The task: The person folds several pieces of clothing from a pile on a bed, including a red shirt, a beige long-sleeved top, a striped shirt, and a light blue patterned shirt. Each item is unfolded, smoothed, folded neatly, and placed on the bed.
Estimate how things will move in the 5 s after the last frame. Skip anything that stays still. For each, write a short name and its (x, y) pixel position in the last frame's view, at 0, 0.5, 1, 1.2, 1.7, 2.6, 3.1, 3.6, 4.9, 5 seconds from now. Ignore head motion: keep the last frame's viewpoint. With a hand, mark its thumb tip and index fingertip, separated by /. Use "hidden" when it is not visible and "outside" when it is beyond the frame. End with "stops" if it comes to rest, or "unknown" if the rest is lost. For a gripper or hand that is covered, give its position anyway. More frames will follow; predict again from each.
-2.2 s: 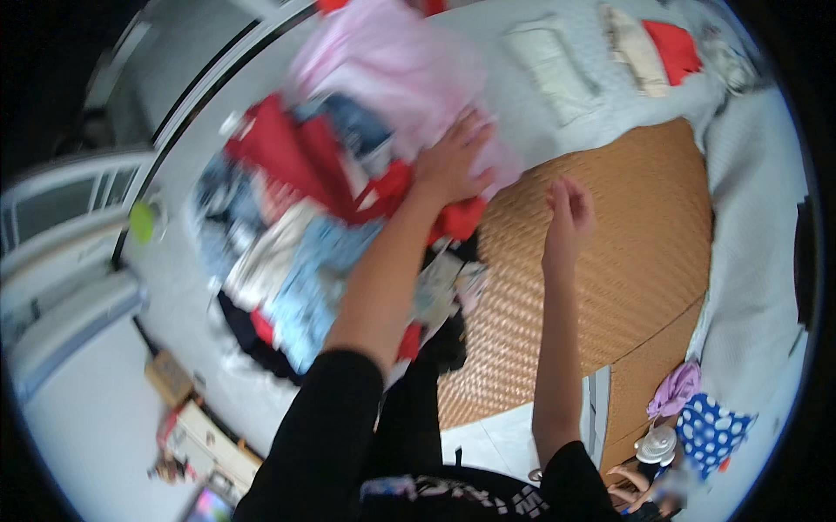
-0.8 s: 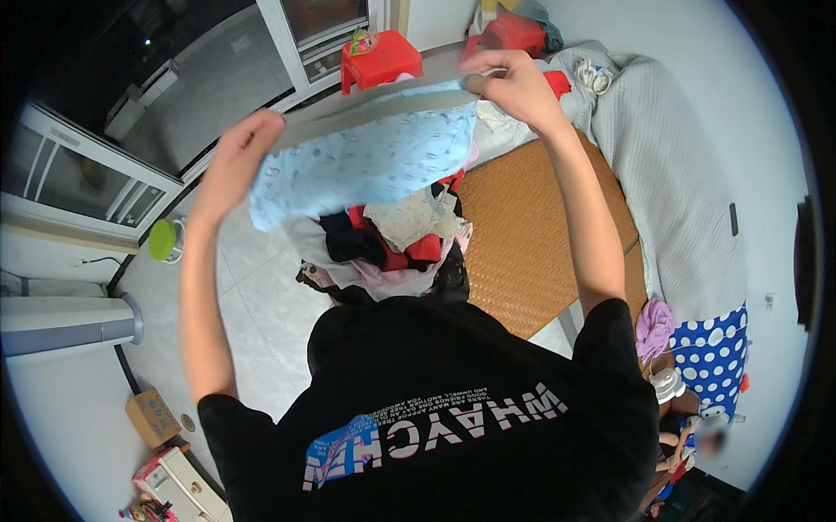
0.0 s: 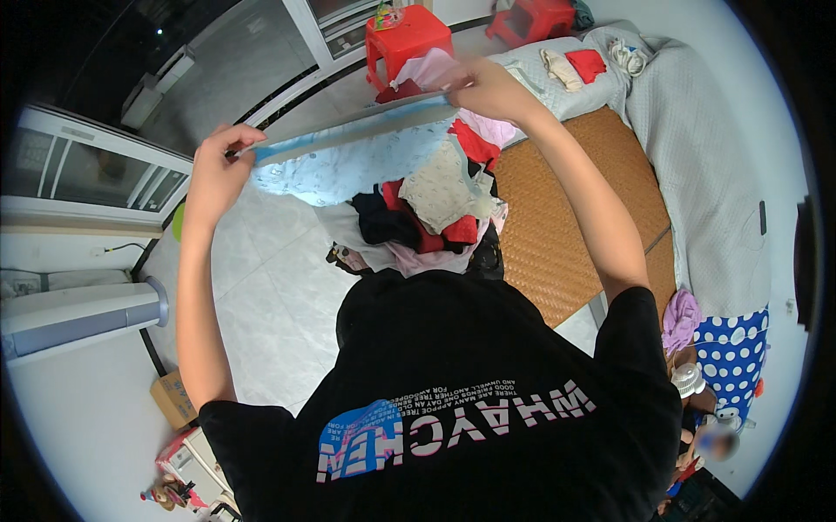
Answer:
light blue patterned underwear: (353, 154) (345, 181) (358, 172) (359, 178) (371, 209) (391, 265) (419, 293) (418, 283) (407, 243) (406, 244)
left hand: (249, 153)/(262, 139) (253, 166)/(267, 148) (271, 185)/(282, 168) (271, 192)/(281, 174) (266, 222)/(276, 189) (318, 302)/(353, 291) (363, 363)/(371, 347) (336, 308)/(338, 306) (348, 252)/(350, 238) (348, 263)/(352, 249)
right hand: (442, 94)/(432, 88) (423, 139)/(419, 128) (432, 125)/(419, 120) (445, 135)/(429, 127) (487, 148)/(456, 125) (492, 248)/(468, 255) (504, 316)/(488, 302) (492, 261)/(489, 258) (443, 237)/(445, 213) (444, 248)/(445, 221)

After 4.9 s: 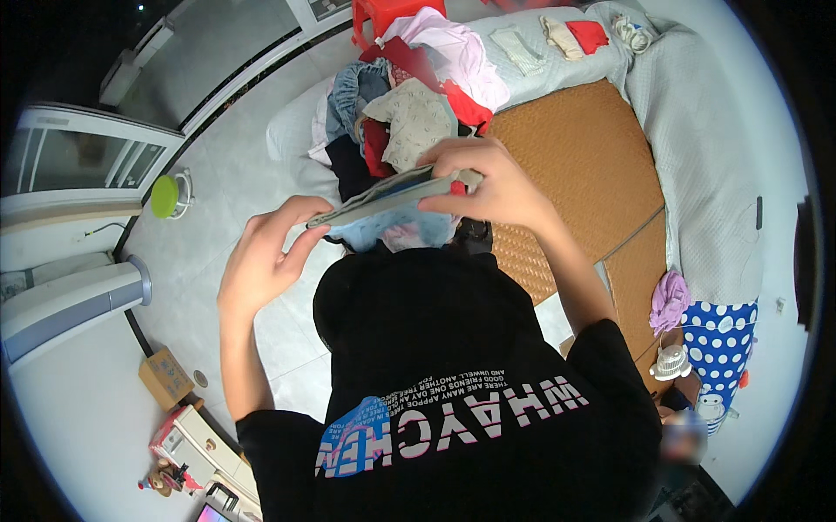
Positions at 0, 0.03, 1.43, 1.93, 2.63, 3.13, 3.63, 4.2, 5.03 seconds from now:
light blue patterned underwear: (392, 213) (391, 213) (446, 233) (551, 132) (542, 56) (519, 53) (532, 54) stops
cream patterned underwear: (414, 124) (414, 124) (414, 124) (414, 124) (414, 124) (414, 124) (414, 124) (414, 124) (410, 249)
left hand: (323, 227)/(326, 211) (323, 240)/(328, 224) (393, 238)/(399, 228) (483, 137)/(498, 134) (495, 43)/(506, 38) (487, 50)/(502, 40) (525, 75)/(525, 55) (390, 317)/(387, 320) (383, 248)/(393, 230)
right hand: (433, 210)/(436, 183) (435, 223)/(437, 193) (471, 246)/(460, 231) (546, 172)/(550, 160) (547, 90)/(548, 83) (532, 93)/(534, 86) (511, 160)/(518, 149) (493, 134)/(492, 132) (449, 241)/(442, 219)

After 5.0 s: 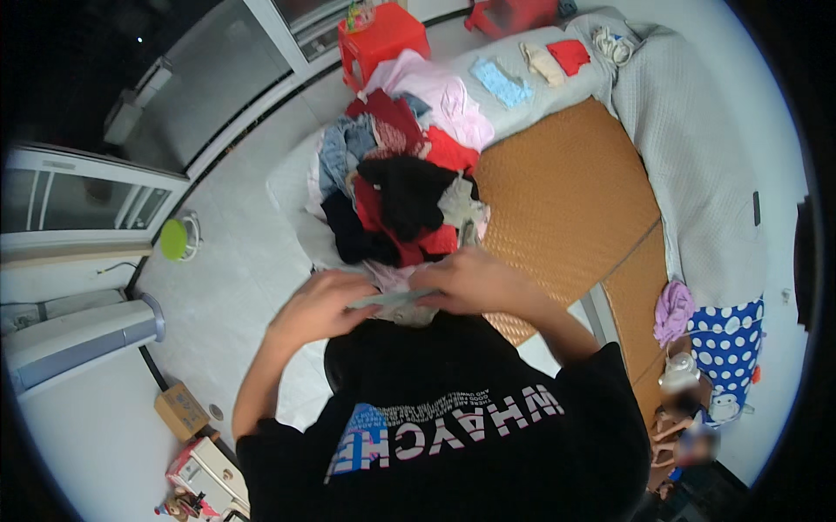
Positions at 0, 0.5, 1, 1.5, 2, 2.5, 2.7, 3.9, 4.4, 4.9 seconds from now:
cream patterned underwear: (398, 305) (400, 318) (392, 326) (392, 333) (383, 323) (352, 211) (323, 187) (356, 233) (336, 225) (384, 379)
left hand: (370, 311)/(378, 295) (356, 389)/(358, 373) (343, 402)/(342, 395) (342, 424)/(355, 408) (313, 351)/(315, 343) (234, 234)/(236, 228) (221, 216)/(221, 206) (301, 223)/(296, 217) (248, 229)/(241, 197) (372, 453)/(389, 415)
right hand: (427, 302)/(420, 284) (468, 361)/(460, 349) (474, 359)/(467, 346) (495, 371)/(467, 357) (462, 286)/(445, 289) (446, 150)/(434, 147) (427, 200)/(406, 191) (343, 322)/(338, 239) (367, 232)/(357, 181) (445, 401)/(419, 397)

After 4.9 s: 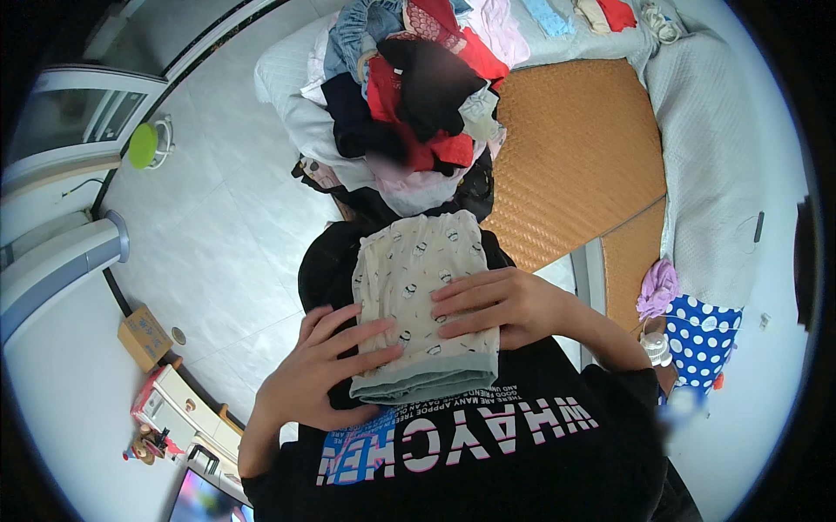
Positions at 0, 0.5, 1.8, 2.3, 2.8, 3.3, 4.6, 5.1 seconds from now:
cream patterned underwear: (422, 307) (433, 291) (422, 291) (420, 254) (427, 254) (487, 128) (543, 11) (538, 10)
left hand: (370, 408)/(398, 356) (391, 365)/(407, 325) (344, 337)/(389, 316) (366, 259)/(353, 209) (356, 305)/(394, 269) (419, 146)/(447, 131) (466, 49)/(472, 22) (460, 54)/(466, 29)
right hand: (474, 340)/(445, 333) (491, 328)/(463, 310) (486, 345)/(454, 336) (464, 253)/(462, 264) (488, 284)/(445, 257) (530, 179)/(520, 148) (549, 27)/(561, 20) (551, 23)/(560, 19)

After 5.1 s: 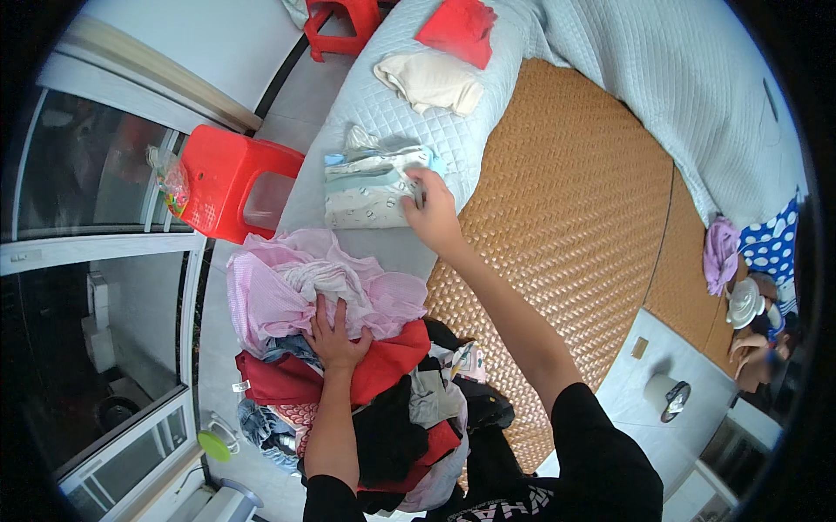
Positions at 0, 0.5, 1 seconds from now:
cream patterned underwear: (374, 196) (373, 190) (357, 184)
right hand: (406, 192)/(409, 168) (399, 191)/(442, 164) (384, 186)/(382, 184)

